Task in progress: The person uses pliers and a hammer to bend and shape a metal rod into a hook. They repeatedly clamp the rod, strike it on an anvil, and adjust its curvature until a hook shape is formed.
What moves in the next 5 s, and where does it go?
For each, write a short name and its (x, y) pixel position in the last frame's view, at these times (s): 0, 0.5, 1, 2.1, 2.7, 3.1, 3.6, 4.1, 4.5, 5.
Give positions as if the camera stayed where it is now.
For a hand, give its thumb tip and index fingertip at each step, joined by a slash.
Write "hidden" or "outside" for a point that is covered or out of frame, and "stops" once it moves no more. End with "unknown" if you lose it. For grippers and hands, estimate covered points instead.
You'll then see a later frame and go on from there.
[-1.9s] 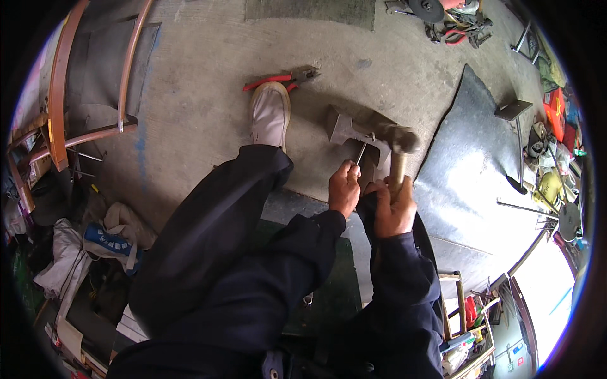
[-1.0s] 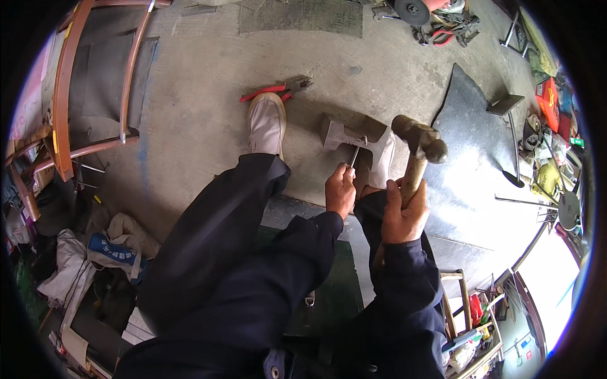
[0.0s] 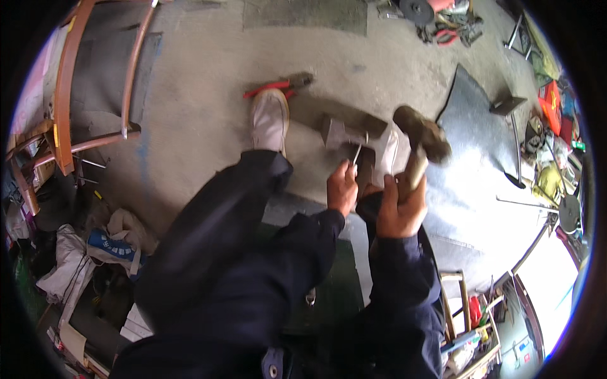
wooden-handled ball-peen hammer: (412, 178) (379, 176) (390, 179) (394, 182) (393, 183) (391, 182) (377, 181) (402, 191) (404, 181) (405, 178)
right hand: (388, 182)/(397, 180) (367, 186)/(375, 183) (371, 185)/(382, 182) (378, 186)/(387, 185) (375, 187)/(380, 189) (373, 185)/(379, 188) (362, 188)/(372, 190) (382, 175)/(395, 165) (385, 183)/(393, 185) (384, 180)/(394, 177)

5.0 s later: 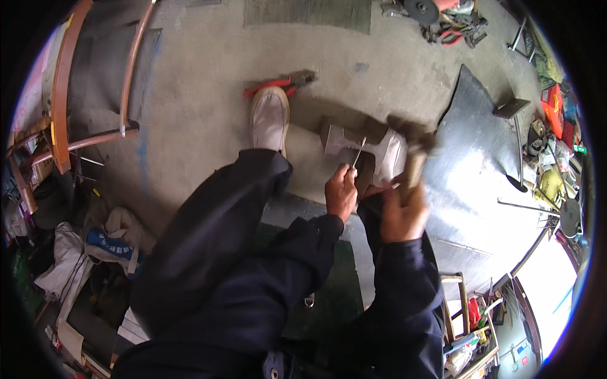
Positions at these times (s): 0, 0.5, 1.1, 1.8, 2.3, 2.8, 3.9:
wooden-handled ball-peen hammer: (410, 180) (391, 182) (385, 180) (389, 185) (412, 177) (413, 187) (412, 209)
left hand: (353, 170)/(352, 172) (354, 170)/(355, 172) (355, 169)/(360, 177) (356, 169)/(357, 179) (355, 169)/(355, 179) (353, 168)/(354, 178) (358, 160)/(363, 166)
right hand: (388, 182)/(398, 180) (376, 187)/(383, 190) (372, 188)/(381, 190) (373, 189)/(379, 190) (391, 182)/(401, 174) (393, 190)/(400, 191) (406, 193)/(402, 201)

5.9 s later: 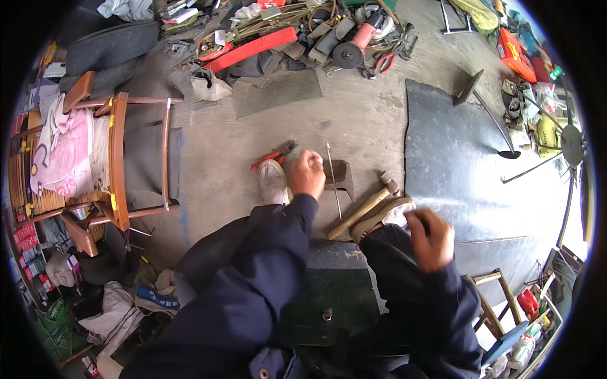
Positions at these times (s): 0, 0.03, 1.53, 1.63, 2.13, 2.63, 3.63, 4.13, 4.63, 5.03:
hooked metal rod: (334, 182) (334, 182) (405, 325) (392, 337) (343, 366) (340, 366) (319, 367) (313, 362) (303, 354) (302, 344)
left hand: (317, 158)/(319, 159) (318, 156)/(317, 157) (394, 373)/(397, 364) outside/(373, 376) outside outside outside outside outside outside
right hand: (413, 215)/(409, 214) (415, 226)/(411, 223) (444, 372)/(432, 368) outside/(420, 378) outside outside outside outside outside outside

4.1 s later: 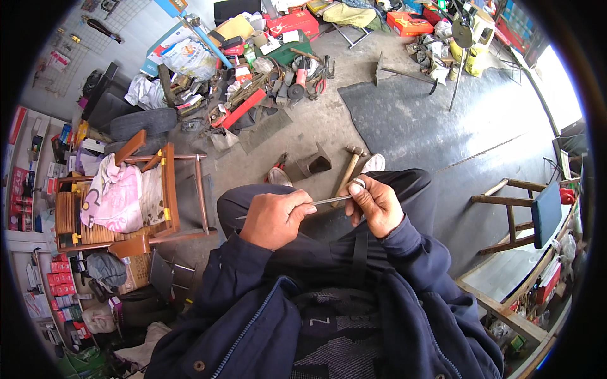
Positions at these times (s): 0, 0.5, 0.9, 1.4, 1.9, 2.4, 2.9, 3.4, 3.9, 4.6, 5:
hooked metal rod: (314, 203) (308, 211) (305, 208) (314, 210) (315, 209) (310, 200) (322, 209) (324, 207) (329, 207) (333, 199) (339, 200)
left hand: (314, 207)/(308, 205) (313, 217)/(310, 210) (318, 219)/(315, 208) (315, 215)/(309, 209) (320, 213)/(312, 205) (313, 203)/(306, 201) (319, 210)/(313, 216) (323, 211)/(317, 216) (328, 213)/(324, 217) (342, 203)/(341, 189) (325, 190)/(329, 190)
right hand: (354, 185)/(344, 195) (342, 211)/(342, 227) (337, 218)/(332, 220) (357, 195)/(329, 205) (357, 194)/(339, 207) (372, 190)/(355, 189) (374, 188)/(362, 186) (370, 190)/(360, 188) (362, 195)/(353, 189) (356, 198)/(353, 193) (340, 205)/(339, 198)

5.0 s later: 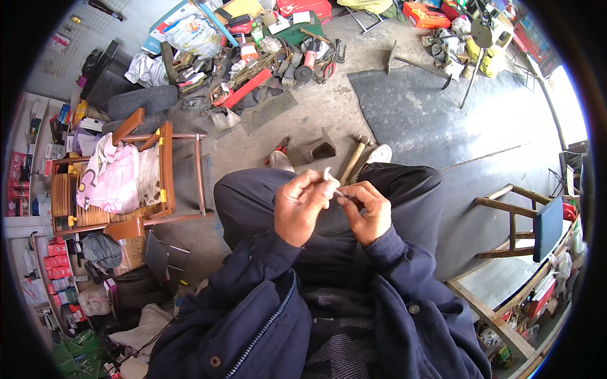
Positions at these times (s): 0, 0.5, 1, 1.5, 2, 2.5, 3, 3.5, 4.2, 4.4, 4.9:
hooked metal rod: (345, 196) (355, 186) (365, 178) (372, 182) (371, 186) (371, 187) (372, 185) (374, 184) (365, 193) stops
left hand: (332, 185)/(336, 185) (303, 196)/(320, 213) (325, 215)/(335, 224) (320, 204)/(330, 211) (317, 206)/(334, 201) (327, 214)/(333, 197) (325, 212)/(333, 210) (322, 209)/(330, 219) (318, 204)/(330, 206) (317, 201)/(330, 205) (331, 214)/(337, 215)
right hand: (345, 200)/(345, 192) (363, 189)/(362, 175) (372, 177)/(363, 172) (383, 174)/(374, 170) (393, 171)/(383, 168) (395, 173)/(384, 170) (397, 173)/(387, 167) (393, 175)/(385, 167) (385, 174)/(378, 171) (384, 175)/(376, 173) (382, 176)/(376, 178)

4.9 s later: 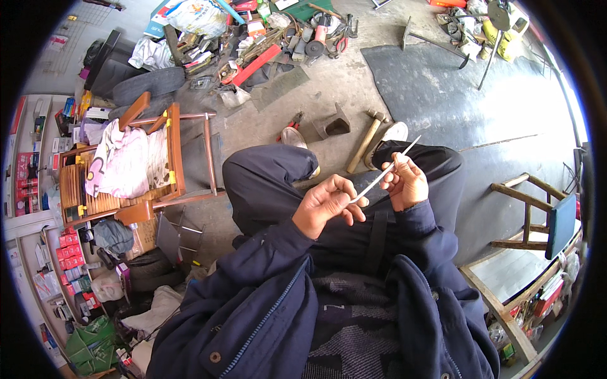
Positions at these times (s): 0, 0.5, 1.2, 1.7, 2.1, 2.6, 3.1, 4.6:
hooked metal rod: (383, 174) (368, 176) (349, 180) (350, 177) (346, 177) (343, 173) (342, 173) (336, 163)
left hand: (345, 195)/(352, 196) (348, 196)/(347, 193) (316, 163)/(330, 158) (323, 161)/(334, 155) (320, 152)/(328, 149) (335, 161)/(330, 145) (338, 164)/(338, 158) (312, 139)/(315, 136)
right hand: (400, 156)/(393, 157) (381, 164)/(377, 170) (351, 192)/(348, 187) (351, 189)/(348, 184) (349, 189)/(347, 186) (347, 189)/(350, 184) (346, 188)/(348, 185) (350, 183)/(354, 183)

